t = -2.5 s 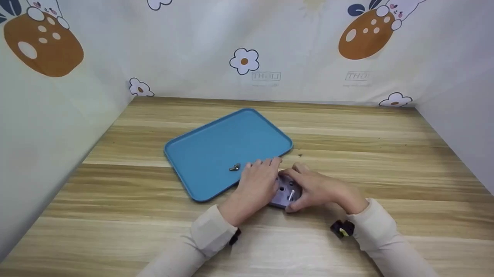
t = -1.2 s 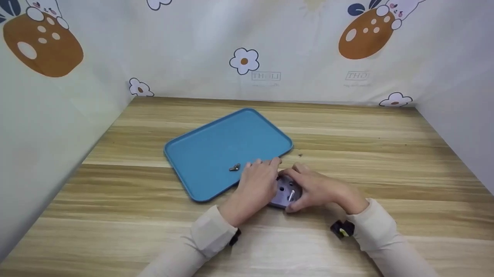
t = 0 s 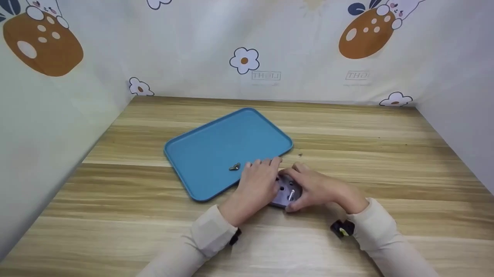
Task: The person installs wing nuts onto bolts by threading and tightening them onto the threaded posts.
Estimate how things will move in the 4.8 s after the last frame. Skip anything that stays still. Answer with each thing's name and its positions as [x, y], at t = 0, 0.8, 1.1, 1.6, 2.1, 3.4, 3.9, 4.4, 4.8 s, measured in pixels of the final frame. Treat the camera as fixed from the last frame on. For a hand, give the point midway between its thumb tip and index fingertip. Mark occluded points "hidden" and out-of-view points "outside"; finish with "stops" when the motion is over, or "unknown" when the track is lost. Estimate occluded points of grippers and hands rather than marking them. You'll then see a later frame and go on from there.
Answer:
left hand: [274, 174] [274, 173] [275, 172] [274, 174] [275, 175] [274, 180] [277, 181] [267, 166] [236, 163]

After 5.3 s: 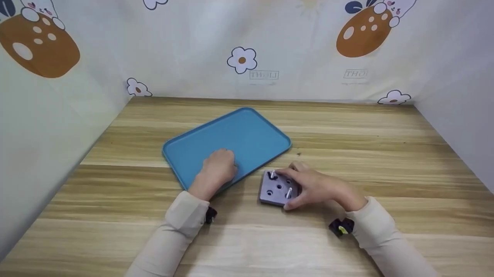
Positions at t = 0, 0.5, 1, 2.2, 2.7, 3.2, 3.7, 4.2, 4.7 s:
metal wing nut: hidden [261, 157] [291, 183] [294, 186] stops
left hand: [228, 168] [257, 163] [287, 184] [291, 190] [291, 191] [293, 190] [291, 189] [287, 186] [286, 189]
right hand: [276, 191] [276, 191] [277, 194] [283, 202] [282, 204] [280, 203] [278, 201] [276, 197] [280, 200]

